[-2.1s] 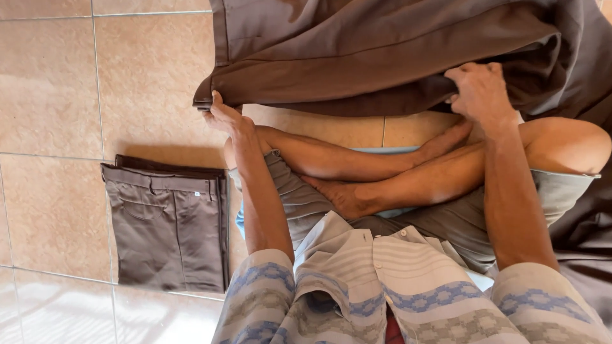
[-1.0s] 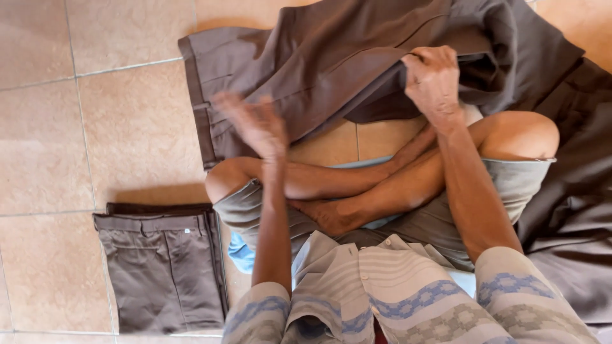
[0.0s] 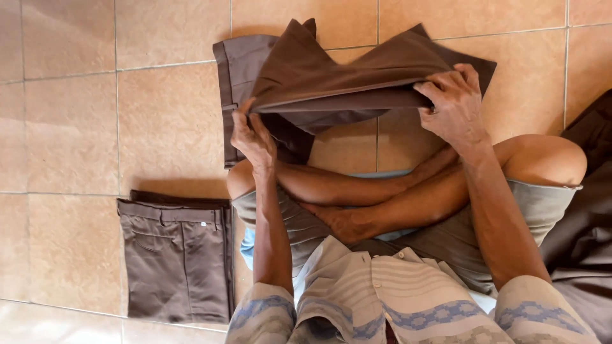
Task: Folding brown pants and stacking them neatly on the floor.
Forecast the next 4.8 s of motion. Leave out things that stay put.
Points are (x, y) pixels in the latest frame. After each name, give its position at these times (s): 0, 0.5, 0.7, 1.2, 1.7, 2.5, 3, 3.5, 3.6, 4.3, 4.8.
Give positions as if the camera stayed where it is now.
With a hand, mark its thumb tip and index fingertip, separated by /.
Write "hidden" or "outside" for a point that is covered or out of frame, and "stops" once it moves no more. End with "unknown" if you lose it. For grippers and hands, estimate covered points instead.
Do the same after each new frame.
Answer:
brown pants: (344, 84) (319, 101) (322, 101) (348, 72) (334, 89) (317, 91) (316, 86) (317, 89) (319, 89) (323, 92) (324, 90)
left hand: (252, 114)/(254, 103) (219, 117)/(221, 113) (228, 109)/(230, 99) (234, 132)/(237, 117) (308, 127)/(300, 104) (307, 135)/(299, 116) (316, 133)/(318, 134) (316, 134)/(318, 135) (317, 136)/(319, 137) (322, 136)/(325, 137) (326, 142)/(325, 141)
right hand: (427, 98)/(419, 93) (453, 93)/(445, 76) (478, 68)/(463, 55) (498, 119)/(481, 102) (461, 120)/(459, 115) (438, 93)/(446, 96) (444, 94)/(451, 96) (442, 98)/(451, 99) (439, 99)/(450, 98) (453, 96)/(457, 101) (456, 98)/(460, 101)

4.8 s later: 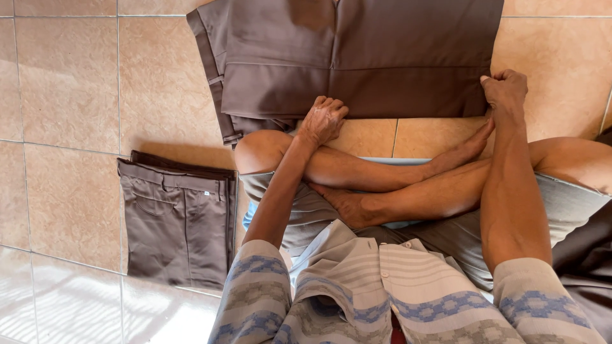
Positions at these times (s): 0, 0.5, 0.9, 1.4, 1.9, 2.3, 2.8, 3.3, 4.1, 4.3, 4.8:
brown pants: (344, 59) (327, 60) (347, 58) (358, 60) (341, 58) (322, 60) (363, 57) (367, 60) (359, 55) (358, 53) (349, 54)
left hand: (341, 117)/(341, 116) (345, 121)/(351, 104) (348, 122)/(354, 105) (374, 122)/(383, 105) (378, 131)/(392, 109) (381, 132)/(386, 118) (378, 133)/(379, 116) (376, 129)/(376, 110) (345, 109)/(328, 87) (344, 110)/(326, 84) (344, 72)/(330, 74)
right hand: (487, 79)/(490, 83) (469, 55)/(464, 69) (501, 65)/(509, 65) (494, 67)/(508, 56) (460, 63)/(460, 61) (447, 65)/(462, 64) (510, 54)/(549, 50) (481, 52)/(486, 47) (534, 56)/(534, 62) (536, 63)/(530, 65) (509, 51)/(505, 70)

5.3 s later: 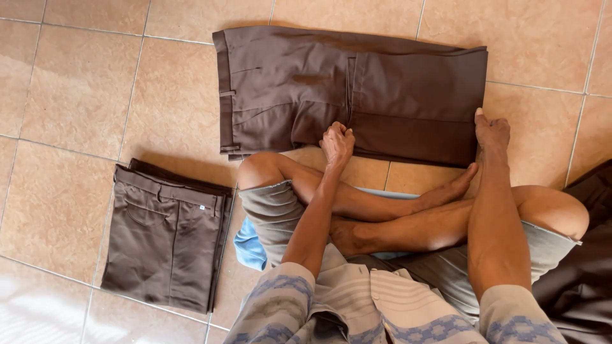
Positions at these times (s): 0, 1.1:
brown pants: (349, 94) (314, 93)
left hand: (348, 131)/(345, 136) (354, 119)/(341, 118)
right hand: (479, 111)/(485, 125) (398, 125)/(415, 122)

